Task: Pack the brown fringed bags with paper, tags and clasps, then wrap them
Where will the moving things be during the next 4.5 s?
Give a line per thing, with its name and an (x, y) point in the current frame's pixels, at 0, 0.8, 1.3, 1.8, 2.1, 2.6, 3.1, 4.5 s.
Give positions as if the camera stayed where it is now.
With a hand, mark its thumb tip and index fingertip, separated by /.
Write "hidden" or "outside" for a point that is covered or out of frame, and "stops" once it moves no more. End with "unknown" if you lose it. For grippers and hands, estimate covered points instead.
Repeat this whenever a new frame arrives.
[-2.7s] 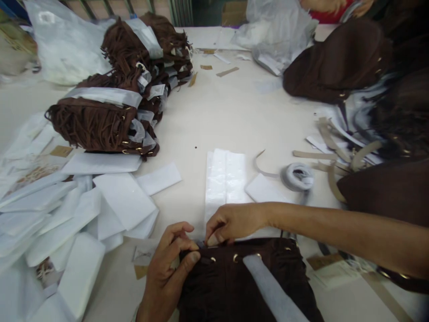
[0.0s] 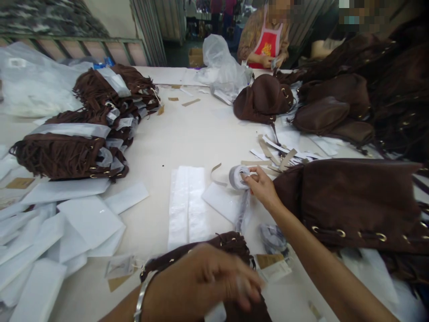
brown fringed bag: (204, 268) (217, 267) (213, 260) (209, 269) (195, 286) outside outside outside
coiled strap in white wrap: (240, 177) (205, 237) (207, 235) hidden hidden hidden hidden hidden
left hand: (238, 279)/(252, 287) (214, 259)/(219, 256) (208, 252)/(211, 255) (205, 246)/(207, 252) (202, 245)/(204, 249) (201, 243)/(201, 246) outside outside
right hand: (244, 175)/(245, 174) (208, 247)/(200, 244) (213, 244)/(199, 241) (202, 258)/(201, 259) (205, 241)/(196, 246) (220, 308)/(203, 271) (213, 319)/(193, 292) outside

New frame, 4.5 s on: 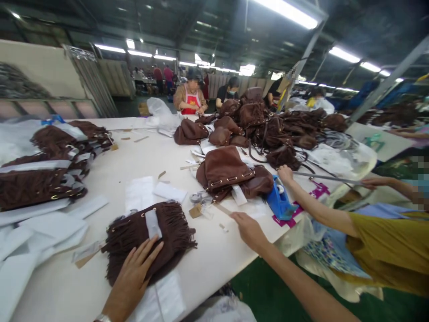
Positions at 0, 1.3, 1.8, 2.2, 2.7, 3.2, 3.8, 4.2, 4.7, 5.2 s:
brown fringed bag: (149, 240) (155, 245) (141, 250) (130, 253) (136, 246) (133, 250) (140, 242) (146, 237) (142, 241) (145, 237)
white folded paper pad: outside outside outside outside outside (120, 281) (173, 253) (142, 292) (153, 272) (165, 262)
left hand: (146, 268)/(164, 245) (160, 279)/(166, 250) outside unknown

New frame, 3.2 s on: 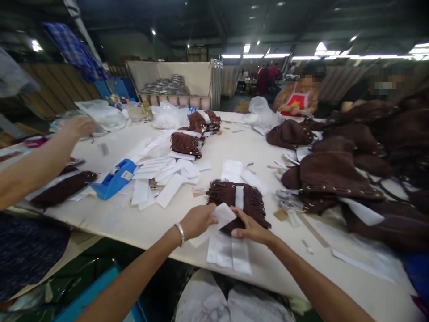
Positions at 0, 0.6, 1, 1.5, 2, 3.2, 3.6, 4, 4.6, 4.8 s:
white folded paper pad: (222, 217) (262, 227) (230, 235) (236, 229) (245, 230) (251, 226) stops
long white tissue paper strip: (241, 256) (241, 256) (241, 256) (241, 256) (241, 256) (241, 256) (241, 256) (241, 256) (243, 244) (244, 248)
left hand: (216, 219)/(214, 215) (237, 228)/(241, 216) (224, 213)/(235, 210) (218, 219)/(237, 215) (234, 233)/(240, 218) (235, 228)/(237, 204) (235, 229)/(241, 207) (235, 231)/(241, 208) (238, 226)/(243, 211) (238, 225)/(243, 211)
right hand: (233, 232)/(228, 209) (279, 223)/(273, 221) (245, 234)/(246, 240) (248, 228)/(252, 233) (251, 227)/(254, 230) (243, 203)/(241, 204) (247, 206)/(243, 206) (281, 321)/(275, 317) (255, 258)/(247, 250) (250, 260)/(249, 261)

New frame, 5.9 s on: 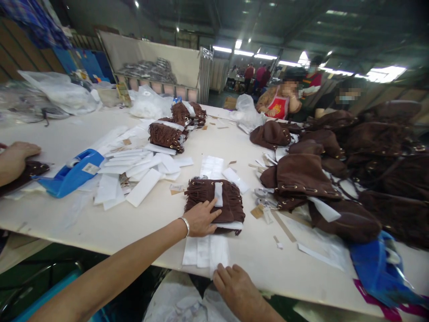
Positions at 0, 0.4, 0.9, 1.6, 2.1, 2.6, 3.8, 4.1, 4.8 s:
long white tissue paper strip: (220, 255) (219, 245) (219, 210) (226, 234) (221, 213) (220, 207) stops
left hand: (217, 228)/(222, 210) (217, 228)/(223, 211) (212, 223)/(215, 213) (213, 230)/(219, 210) (213, 227)/(219, 208) (216, 215)/(214, 211) unknown
right hand: (219, 283)/(216, 278) (221, 260)/(223, 262) (220, 193)/(221, 195) (231, 237)/(234, 241) (226, 206)/(226, 209) (221, 194)/(220, 195) (219, 165)/(220, 165) (218, 162)/(220, 158) (224, 166)/(225, 155)

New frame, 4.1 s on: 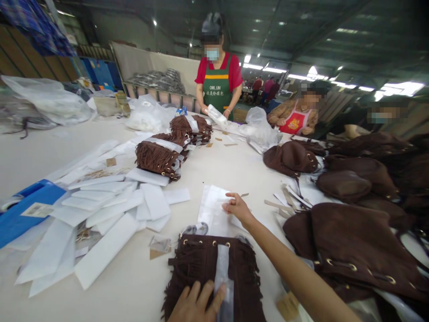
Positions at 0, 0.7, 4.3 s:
long white tissue paper strip: (226, 297) outside (220, 311)
right hand: (224, 204)/(227, 196) (233, 231)/(235, 205) outside

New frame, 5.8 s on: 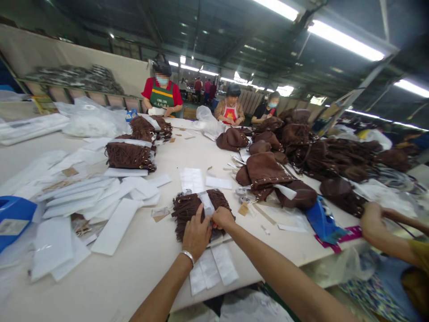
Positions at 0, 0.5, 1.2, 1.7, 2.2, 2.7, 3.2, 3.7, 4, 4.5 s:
brown fringed bag: (202, 215) (202, 216) (205, 215) (208, 214) (209, 212) (210, 211) (213, 212) (212, 214) (213, 213) (213, 216)
long white tissue paper strip: (207, 206) (208, 207) (211, 210) (213, 215) (212, 212) (210, 210) (214, 211) (212, 214) (213, 212) (214, 215)
left hand: (209, 226)/(211, 218) (209, 228)/(211, 218) (211, 228)/(213, 217) (211, 226)/(214, 215) (212, 224)/(214, 213) (211, 223)/(212, 213) (208, 212)/(209, 202) (199, 194)/(198, 192) (200, 195)/(198, 195) (198, 194)/(196, 195)
right hand: (211, 218)/(213, 224) (208, 221)/(214, 226) (217, 225)/(222, 219) (218, 215)/(221, 213) (214, 209)/(216, 211) (212, 209)/(214, 211) (217, 196)/(216, 197) (201, 192)/(201, 194) (203, 193)/(205, 195) (204, 191)/(206, 195)

